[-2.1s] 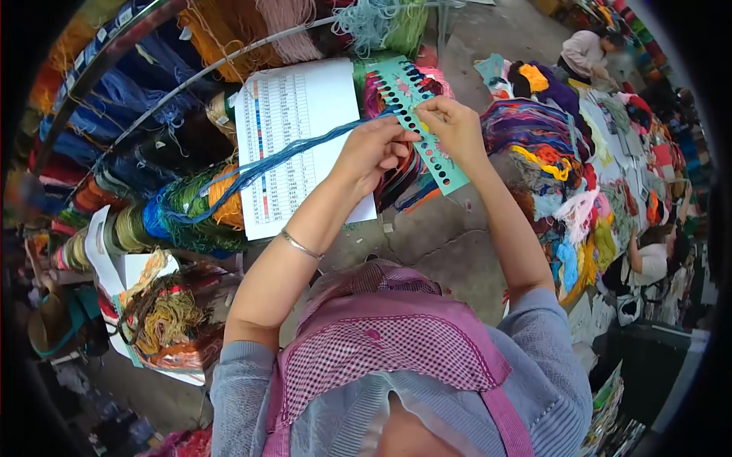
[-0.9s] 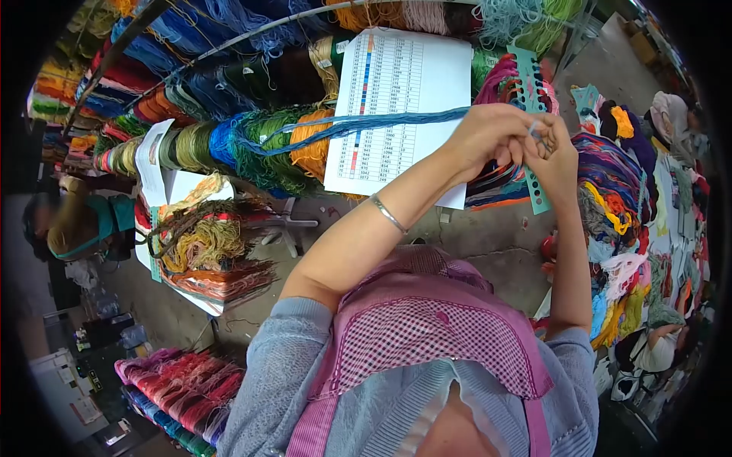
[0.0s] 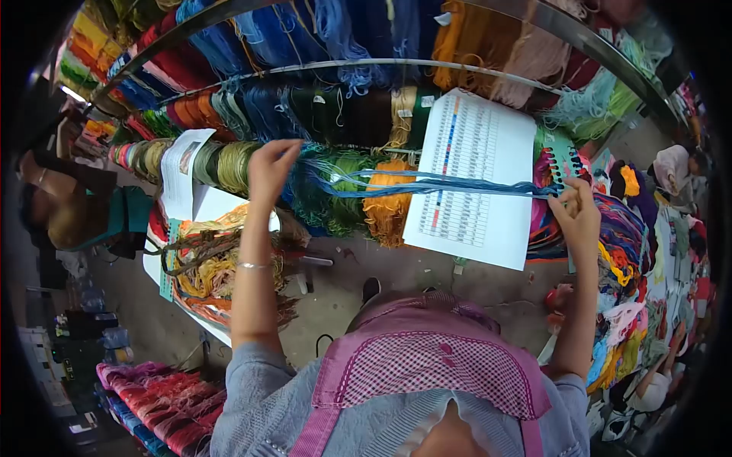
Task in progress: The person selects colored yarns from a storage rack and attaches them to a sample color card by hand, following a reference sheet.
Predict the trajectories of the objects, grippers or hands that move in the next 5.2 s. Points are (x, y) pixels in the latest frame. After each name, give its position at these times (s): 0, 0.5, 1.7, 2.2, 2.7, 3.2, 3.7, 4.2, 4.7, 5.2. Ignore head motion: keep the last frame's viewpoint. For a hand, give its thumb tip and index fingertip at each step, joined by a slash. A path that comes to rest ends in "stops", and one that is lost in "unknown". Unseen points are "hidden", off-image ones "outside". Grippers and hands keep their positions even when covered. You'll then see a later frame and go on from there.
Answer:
mint green perforated yarn card: (564, 177) (572, 201) stops
light blue yarn length: (429, 176) (413, 174) stops
dark navy yarn length: hidden (350, 113) (339, 143) (339, 144) (339, 144) (353, 197) (376, 232) (402, 272) (355, 261) (346, 255)
left hand: (297, 148)/(297, 144) (348, 108)/(344, 110) (330, 113)/(343, 126) (335, 120)/(349, 122) (332, 119)/(348, 122) (361, 125)/(368, 131) (339, 117)/(338, 118) (335, 127)/(338, 127) (336, 164)/(342, 159) (189, 150)/(195, 149)
right hand: (551, 203)/(562, 184) (375, 215)/(381, 206) (345, 130)/(339, 134) (348, 131)/(341, 132) (347, 131)/(341, 132) (354, 241)/(360, 249) (454, 383)/(457, 391) (403, 302)/(389, 291) (351, 281)/(338, 288) (345, 276)/(337, 284)

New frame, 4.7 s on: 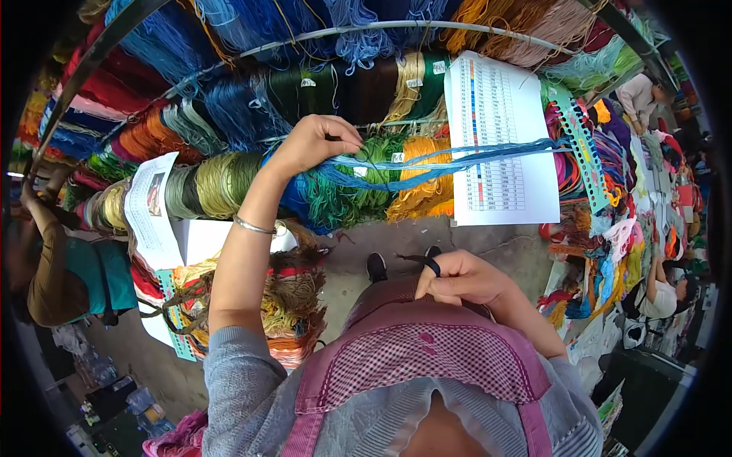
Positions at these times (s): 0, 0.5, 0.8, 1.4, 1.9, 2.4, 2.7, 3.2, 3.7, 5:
dark navy yarn length: (430, 264) (417, 254) (392, 226) (409, 156) (433, 165) (420, 167) (414, 203) (586, 303) (584, 163) (577, 153)
left hand: (354, 154)/(359, 148) (173, 193)/(180, 189) (198, 294)/(205, 296) (270, 230)/(269, 221) (339, 102)/(334, 102) (343, 105)/(338, 108) (429, 280)/(427, 275) (456, 194)/(457, 197) (583, 165)/(577, 159) (582, 154)/(582, 156)
right hand: (436, 287)/(419, 297) (428, 284)/(417, 294) (385, 195)/(365, 202) (414, 152)/(400, 157) (439, 175)/(425, 179) (420, 172)/(407, 175) (428, 189)/(412, 192) (641, 298)/(640, 304) (610, 177)/(608, 171) (586, 164)/(587, 150)

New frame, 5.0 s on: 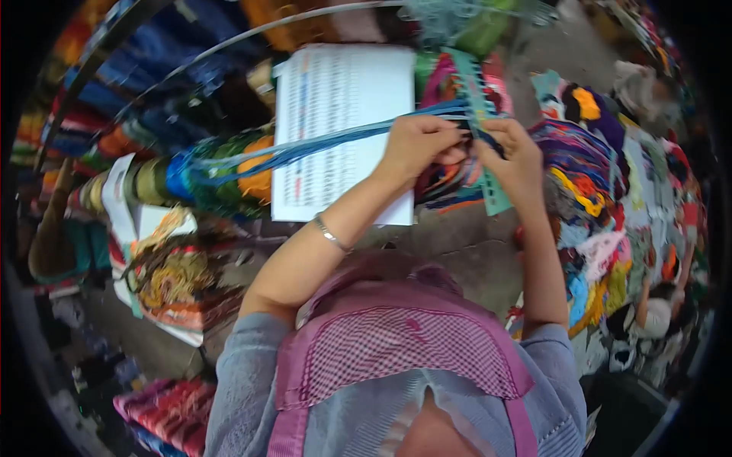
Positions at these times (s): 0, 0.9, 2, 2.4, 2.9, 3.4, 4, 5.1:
dark navy yarn length: (480, 135) (347, 114) (312, 147) stops
cream yarn length: hidden hidden hidden hidden (266, 96) (265, 99) (241, 142) (258, 134)
left hand: (455, 132)/(460, 135) (224, 108)/(219, 130) (282, 116)/(286, 109) (241, 99)/(243, 99) (265, 91)/(264, 95) (258, 101)/(258, 104) (239, 168)/(239, 168) (248, 117)/(262, 114)
right hand: (478, 146)/(485, 128) (466, 143)/(480, 121) (465, 150)/(491, 127) (434, 178)/(444, 158) (360, 192)/(362, 175) (301, 192)/(299, 180) (251, 135)/(256, 128) (260, 126)/(261, 127)

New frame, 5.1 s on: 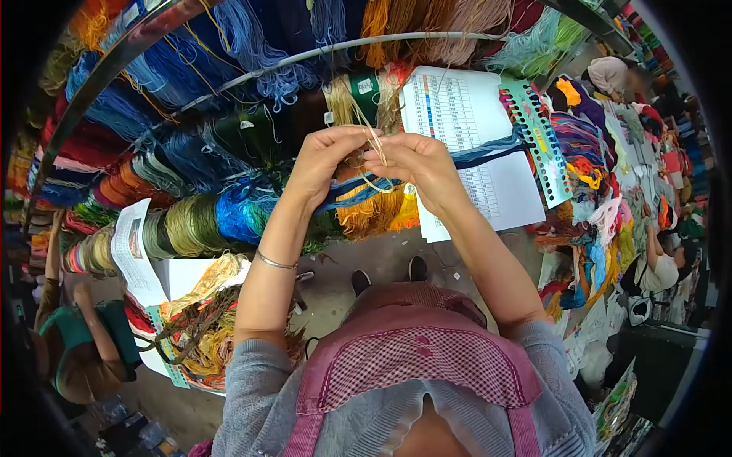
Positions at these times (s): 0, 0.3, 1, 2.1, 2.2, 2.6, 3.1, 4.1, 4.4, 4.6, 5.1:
cream yarn length: (376, 154) (374, 148) (488, 295) (558, 164) (559, 162) (556, 157) (564, 159) (460, 167) (439, 165) stops
left hand: (362, 136)/(374, 133) (367, 130)/(376, 129) (363, 125)/(346, 136) (547, 161)/(546, 157) (547, 158)/(547, 156) (541, 155)/(542, 159) (557, 161)/(560, 161) (310, 166)/(298, 166) (433, 132)/(424, 131) (437, 131)/(422, 119) (415, 108)/(411, 107)
right hand: (386, 145)/(376, 146) (381, 149)/(376, 152) (541, 350)/(544, 354) (546, 162)/(549, 157) (546, 167)/(551, 155) (546, 162)/(546, 151) (547, 161)/(555, 140) (538, 166)/(544, 144) (539, 167)/(545, 147) (541, 170)/(548, 151) (531, 163)/(535, 138)

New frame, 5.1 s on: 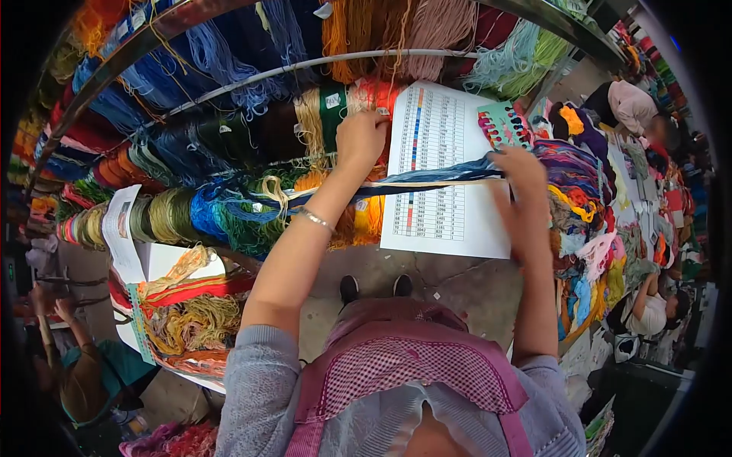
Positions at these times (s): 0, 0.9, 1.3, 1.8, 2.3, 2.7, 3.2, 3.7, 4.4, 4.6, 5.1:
mint green perforated yarn card: (511, 154) (521, 168) stops
coral red yarn length: (381, 109) (376, 142) (387, 165) (391, 161) (410, 132) (412, 136) (426, 171) (603, 300) (517, 186) (526, 195) (528, 191)
left hand: (384, 124)/(381, 122) (372, 151)/(372, 154) (377, 141)/(380, 148) (386, 132)/(399, 137) (385, 128)/(382, 127) (386, 125)/(383, 127) (393, 148)/(391, 148) (365, 139)/(366, 132) (521, 196)/(523, 197) (525, 192)/(526, 200) (521, 191)/(522, 191)
right hand: (495, 188)/(501, 162) (410, 146)/(401, 146) (399, 142)/(391, 146) (405, 144)/(394, 146) (419, 149)/(413, 151) (418, 151)/(412, 153) (444, 202)/(443, 206) (670, 341)/(665, 342) (530, 190)/(530, 189) (528, 201)/(531, 191) (526, 198)/(526, 186)

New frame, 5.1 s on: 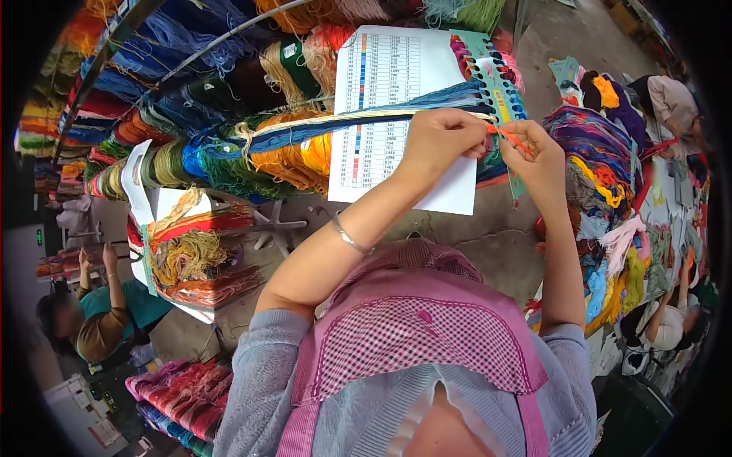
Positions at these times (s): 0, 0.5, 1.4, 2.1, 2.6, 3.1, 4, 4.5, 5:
mint green perforated yarn card: (498, 110) (498, 106) (497, 109) (379, 122) (194, 182) (282, 124) (290, 123) stops
white printed color reference sheet: (403, 118) (403, 118) (403, 118) (289, 123) (236, 128) (232, 138) (219, 127) stops
dark navy yarn length: (343, 123) (343, 123) (343, 123) (229, 246) hidden hidden hidden hidden hidden
cream yarn length: (355, 114) (355, 114) (355, 114) (239, 209) hidden hidden hidden hidden hidden
coral red yarn length: (507, 137) (491, 132) (342, 137) (372, 227) (211, 229) (298, 192) hidden hidden hidden
bright orange yarn length: hidden hidden hidden hidden hidden (374, 66) (373, 73) (389, 67) (392, 66)
left hand: (483, 130)/(487, 132) (474, 131)/(465, 136) (329, 165)/(342, 173) (238, 190)/(248, 184) (201, 196)/(207, 191) (190, 195)/(195, 190) (270, 113)/(282, 107) (391, 59)/(400, 67) (390, 59)/(397, 67)
right hand: (501, 144)/(503, 130) (497, 145)/(506, 118) (494, 138)/(529, 105) unknown

